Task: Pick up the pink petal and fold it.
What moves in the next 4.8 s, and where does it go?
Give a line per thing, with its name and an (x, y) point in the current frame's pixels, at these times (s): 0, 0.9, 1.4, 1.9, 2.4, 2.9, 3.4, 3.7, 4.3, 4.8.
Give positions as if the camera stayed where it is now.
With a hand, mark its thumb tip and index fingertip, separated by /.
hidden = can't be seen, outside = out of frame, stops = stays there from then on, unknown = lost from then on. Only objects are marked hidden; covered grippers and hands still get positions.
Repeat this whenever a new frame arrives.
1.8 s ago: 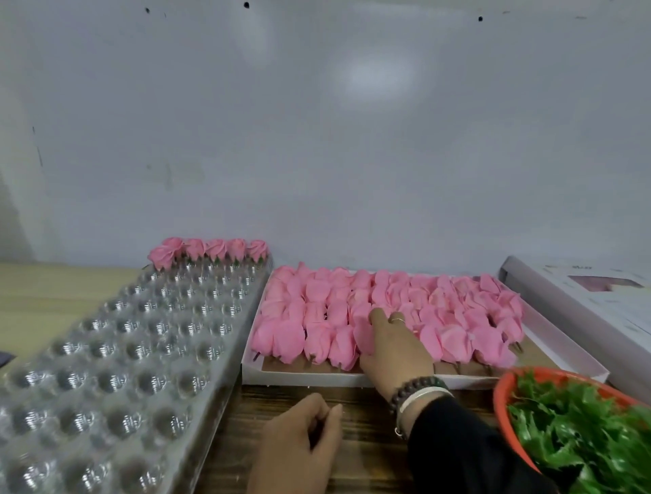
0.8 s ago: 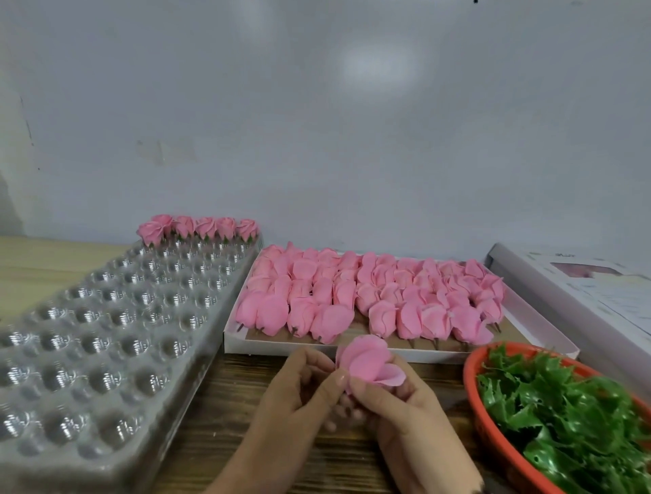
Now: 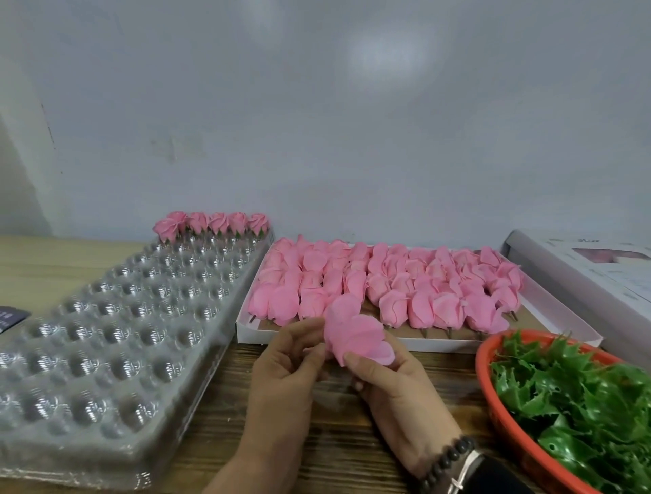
pink foam rose: (359, 340) (359, 340) (359, 336) (365, 341) (350, 335) (342, 353) (329, 339) (333, 344) (328, 356) (329, 367)
left hand: (329, 345)/(334, 322) (335, 329)/(354, 320) (327, 333)/(327, 307) (354, 343)/(356, 330) (343, 339)/(348, 333) (378, 359)/(348, 324) (323, 315)/(349, 320) (349, 323)/(362, 322) (339, 321)/(332, 313) (320, 321)/(310, 271)
right hand: (344, 366)/(341, 330) (343, 369)/(339, 329) (346, 368)/(339, 329) (349, 369)/(340, 330) (346, 362)/(349, 314) (333, 367)/(337, 347) (318, 374)/(350, 335) (325, 370)/(342, 354) (316, 369)/(326, 373) (324, 394)/(320, 339)

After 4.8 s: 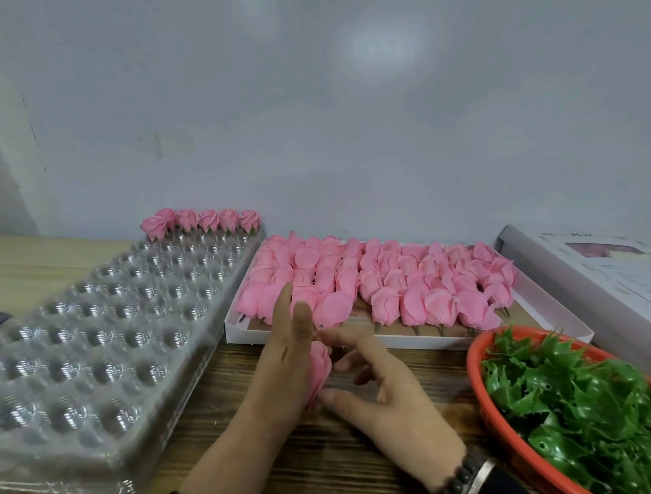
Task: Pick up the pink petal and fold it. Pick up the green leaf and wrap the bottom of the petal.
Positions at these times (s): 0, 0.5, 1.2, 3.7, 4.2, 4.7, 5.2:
pink foam rose: (318, 370) (331, 377) (347, 367) hidden hidden hidden (352, 339)
left hand: (306, 324)/(300, 270) (303, 306)/(336, 299) (343, 350)/(350, 351) unknown
right hand: (314, 396)/(310, 340) (331, 373)/(340, 367) (318, 415)/(324, 315) unknown

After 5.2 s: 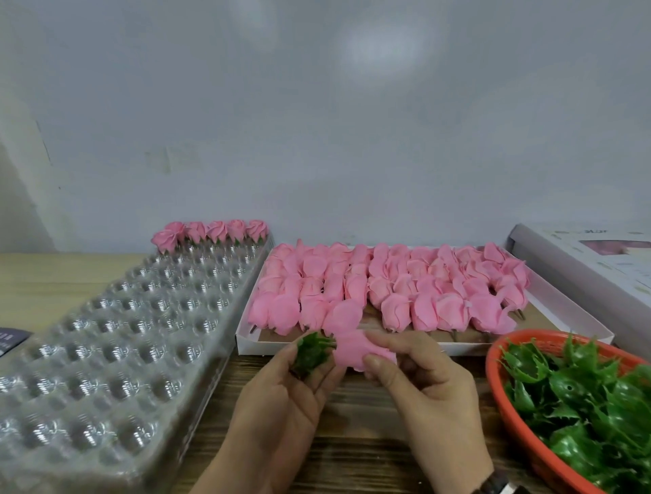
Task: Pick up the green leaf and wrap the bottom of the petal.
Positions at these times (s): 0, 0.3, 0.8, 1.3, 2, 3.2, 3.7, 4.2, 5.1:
pink foam rose: (361, 350) (360, 354) (362, 355) (365, 358) (323, 366) (301, 359) (301, 359) (298, 360) (330, 380)
green plastic leaf calyx: (310, 352) (321, 351) (334, 355) (343, 360) hidden (329, 386) (331, 384) (327, 389) hidden
left hand: (303, 338)/(327, 329) (309, 347)/(335, 331) (323, 350)/(348, 335) (357, 389)/(374, 340) (365, 378)/(363, 382) (349, 349)/(351, 368) (362, 363)/(363, 353) (350, 350)/(361, 350) (347, 383)/(330, 308)
right hand: (364, 369)/(362, 337) (356, 366)/(359, 346) (358, 365)/(355, 344) (358, 364)/(350, 350) (339, 382)/(339, 332) (308, 411)/(322, 370) (299, 411)/(316, 381) (302, 413)/(315, 376) (313, 410)/(308, 354)

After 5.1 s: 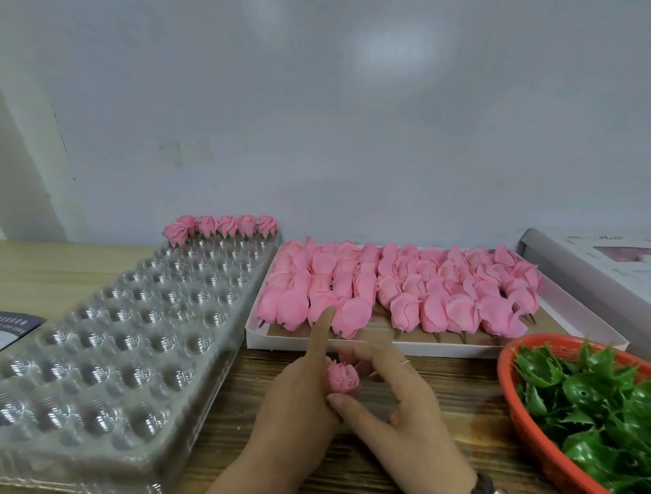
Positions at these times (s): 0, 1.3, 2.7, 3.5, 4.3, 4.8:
pink foam rose: (342, 377) (334, 384) (347, 381) hidden hidden (371, 377)
left hand: (358, 381)/(344, 304) (360, 373)/(368, 380) (348, 391)/(357, 354) unknown
right hand: (326, 405)/(321, 349) (327, 347)/(297, 342) (302, 387)/(283, 334) (312, 379)/(284, 376) (318, 374)/(286, 358) (336, 350)/(310, 340)

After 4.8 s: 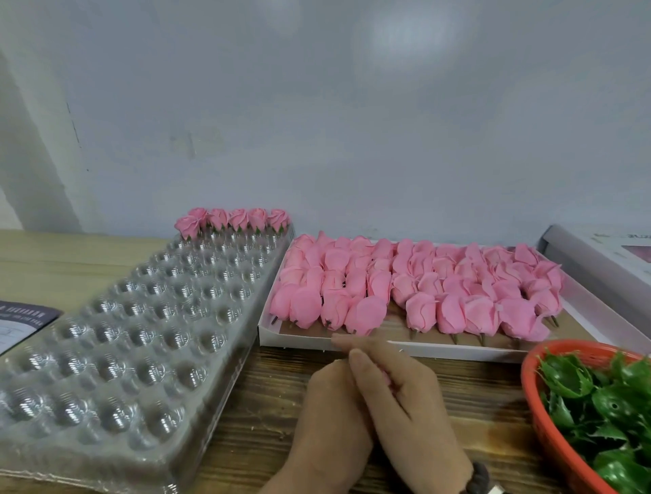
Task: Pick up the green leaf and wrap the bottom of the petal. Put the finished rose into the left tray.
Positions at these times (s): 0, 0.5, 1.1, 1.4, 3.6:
pink foam rose: (388, 381) (367, 375) (343, 369) (354, 377) hidden
left hand: (383, 381)/(403, 401) (346, 440)/(362, 410) (367, 381)/(385, 356) (370, 382)/(367, 376) unknown
right hand: (354, 355)/(325, 342) (332, 375)/(303, 362) (331, 389)/(321, 326) (335, 384)/(331, 364) unknown

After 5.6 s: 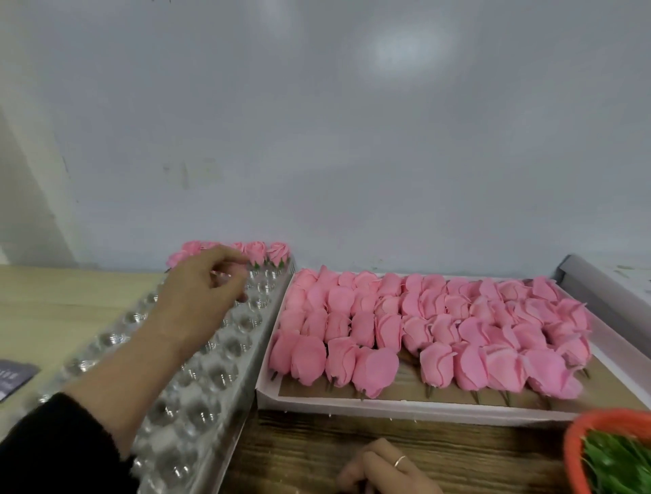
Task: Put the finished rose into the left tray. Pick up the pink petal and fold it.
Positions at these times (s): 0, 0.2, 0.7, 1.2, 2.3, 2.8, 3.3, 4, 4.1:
pink foam rose: (375, 371) (375, 371) (375, 371) (375, 371) (371, 363) (420, 431) (397, 461) (419, 483) outside

